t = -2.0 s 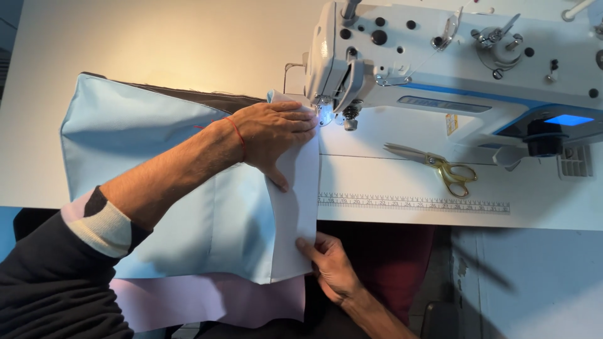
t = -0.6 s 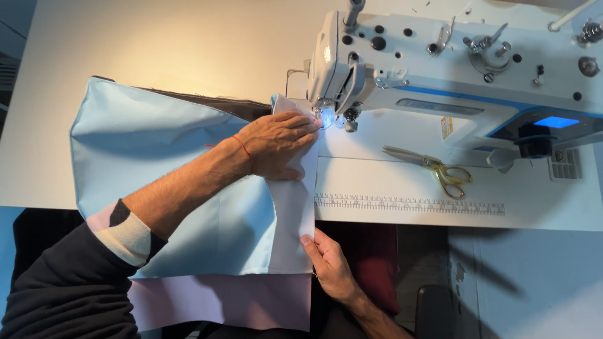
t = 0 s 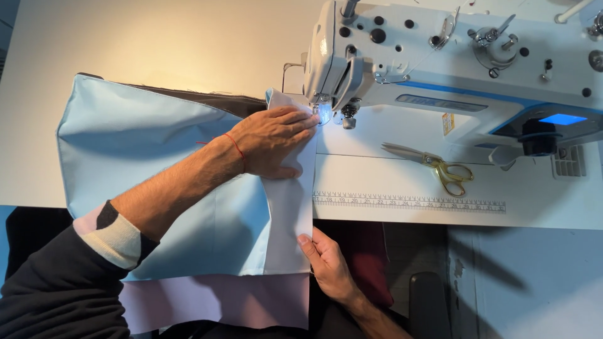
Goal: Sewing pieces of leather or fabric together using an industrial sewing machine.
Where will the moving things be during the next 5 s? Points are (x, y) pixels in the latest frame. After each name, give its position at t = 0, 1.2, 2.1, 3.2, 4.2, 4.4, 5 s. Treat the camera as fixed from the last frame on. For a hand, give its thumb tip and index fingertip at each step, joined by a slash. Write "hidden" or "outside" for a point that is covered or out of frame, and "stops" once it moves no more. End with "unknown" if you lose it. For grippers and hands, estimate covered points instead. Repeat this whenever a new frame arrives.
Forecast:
blue, pink and black fabric bag: (196, 190) (195, 183) (203, 165) (203, 160) (208, 156) (216, 158) (216, 151)
left hand: (298, 175)/(311, 124) (302, 192)/(309, 143) (303, 175)/(316, 126) (282, 222)/(302, 199) (305, 215)/(309, 199) (324, 177)/(322, 153) (316, 168)/(314, 131)
right hand: (302, 236)/(289, 238) (302, 242)/(291, 241) (309, 232)/(297, 237) (307, 238)/(303, 236) (332, 228)/(321, 210) (334, 227)/(322, 209) (330, 219)/(323, 207)

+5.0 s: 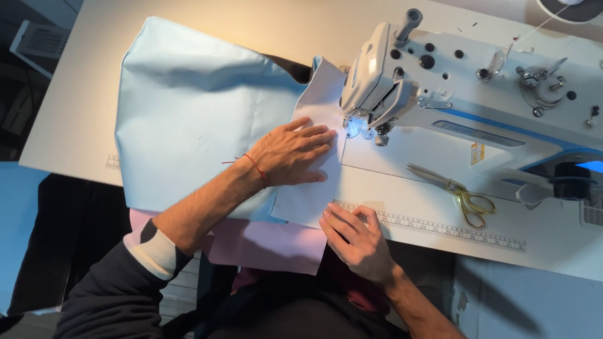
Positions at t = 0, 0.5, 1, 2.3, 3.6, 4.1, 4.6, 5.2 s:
blue, pink and black fabric bag: (229, 147) (230, 145) (234, 135) (238, 120) (233, 117) (237, 112) stops
left hand: (323, 179)/(327, 143) (323, 176)/(326, 143) (323, 165)/(334, 126) (341, 103)/(351, 82) (362, 60)/(356, 48) (315, 152)/(307, 149) (331, 157)/(311, 144) (328, 152)/(335, 116)
right hand: (329, 232)/(324, 219) (333, 235)/(327, 218) (338, 225)/(329, 204) (339, 223)/(331, 193) (332, 226)/(322, 189) (332, 222)/(323, 189) (332, 215)/(322, 185) (327, 206)/(325, 184)

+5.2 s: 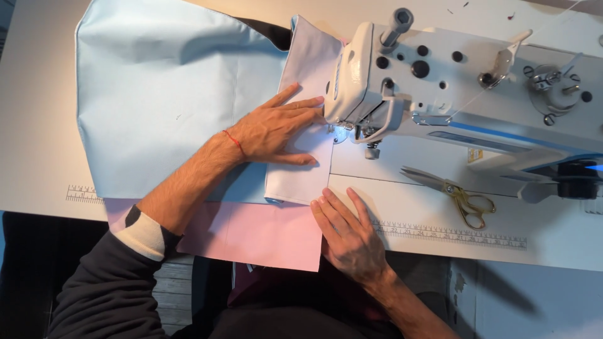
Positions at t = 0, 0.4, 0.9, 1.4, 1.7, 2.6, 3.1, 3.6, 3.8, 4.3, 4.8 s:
blue, pink and black fabric bag: (207, 130) (209, 131) (209, 120) (215, 108) (210, 96) (220, 100) (219, 93) (215, 91) (215, 87) (212, 80) (218, 78)
left hand: (315, 166)/(319, 121) (315, 164)/(320, 120) (315, 156)/(325, 110) (317, 145)/(331, 104) (315, 147)/(327, 108) (345, 89)/(355, 74) (362, 66)/(361, 58) (368, 63)/(366, 52) (363, 58)/(361, 48) (370, 56)/(361, 47) (357, 57)/(347, 57)
right hand: (320, 227)/(316, 203) (324, 221)/(317, 199) (326, 218)/(318, 191) (327, 217)/(321, 182) (326, 219)/(326, 195) (295, 212)/(314, 172) (298, 210)/(308, 170) (296, 208)/(313, 168) (297, 207)/(314, 168) (306, 199)/(313, 168) (287, 201)/(315, 160)

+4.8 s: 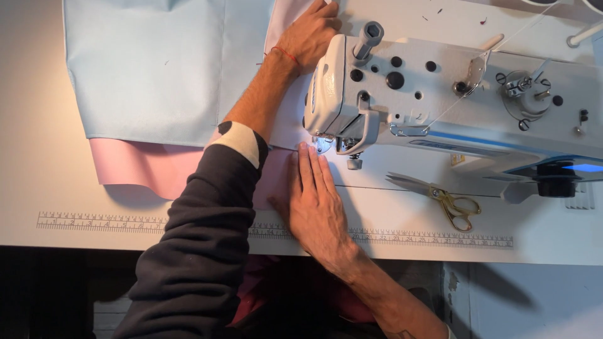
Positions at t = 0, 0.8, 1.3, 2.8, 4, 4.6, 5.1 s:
blue, pink and black fabric bag: (192, 75) (193, 92) (158, 122) (174, 58) (180, 50) (175, 45) (172, 46)
left hand: (336, 50)/(326, 50) (331, 64)/(319, 62) (304, 104)/(294, 81) (283, 156)/(294, 129) (288, 150)/(297, 121) (285, 150)/(297, 120) (290, 143)/(300, 108)
right hand: (270, 199)/(296, 156) (273, 196)/(298, 154) (285, 193)/(298, 150) (289, 206)/(302, 160) (455, 193)/(502, 174) (458, 192)/(498, 172) (355, 122)/(351, 109)

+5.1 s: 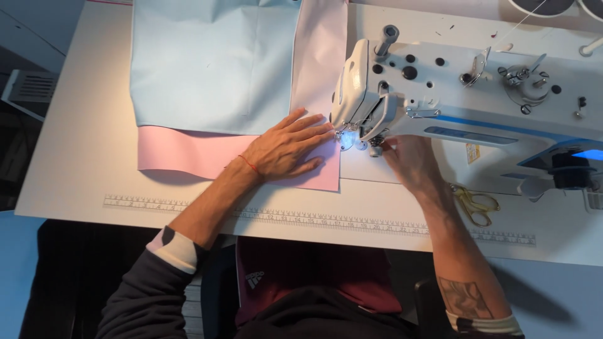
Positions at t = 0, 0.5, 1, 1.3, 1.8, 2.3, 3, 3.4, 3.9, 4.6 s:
blue, pink and black fabric bag: (237, 80) (233, 82) (213, 116) (178, 153) (155, 173) (161, 175) (154, 180) (158, 177) (138, 220) (100, 225)
gold-handled scissors: (457, 193) (457, 193) (457, 197) (452, 219) (334, 257) (304, 232) (291, 232) (278, 238) (419, 263) outside
left hand: (322, 161)/(332, 133) (322, 163)/(329, 135) (312, 182)/(318, 149) (302, 206)/(298, 170) (287, 237)/(285, 211) (291, 229)/(276, 227) (287, 229)/(275, 225) (289, 232)/(276, 229) (105, 332)/(71, 299) (11, 300)/outside
right hand: (379, 146)/(375, 135) (459, 193)/(463, 178) (482, 224)/(483, 201) (472, 245)/(482, 213) (368, 253)/(349, 264) (345, 228)/(330, 239) (335, 220)/(324, 231) (327, 217)/(320, 226) (440, 249)/(439, 236) (420, 286)/(411, 245)

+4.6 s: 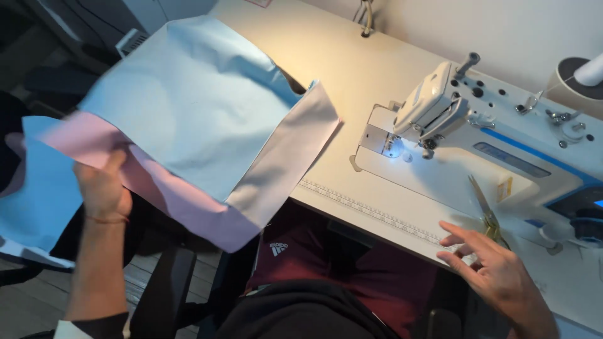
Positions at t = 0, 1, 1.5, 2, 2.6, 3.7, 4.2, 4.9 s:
blue, pink and black fabric bag: (203, 130) (245, 195) (197, 137) (256, 164) (238, 207) (286, 271) (278, 277) (268, 261)
left hand: (123, 151)/(104, 126) outside (257, 283)/(292, 280) outside/(296, 337) (318, 137)/(362, 107) (354, 184)/(388, 142) (341, 223)/(332, 195) (319, 183)/(309, 155)
right hand: (443, 255)/(444, 222) (370, 288)/(398, 151) (370, 185)/(379, 151) (380, 84)/(380, 78) (380, 98)/(393, 111) (365, 189)/(402, 177) (358, 191)/(391, 172) (339, 164)/(348, 143)

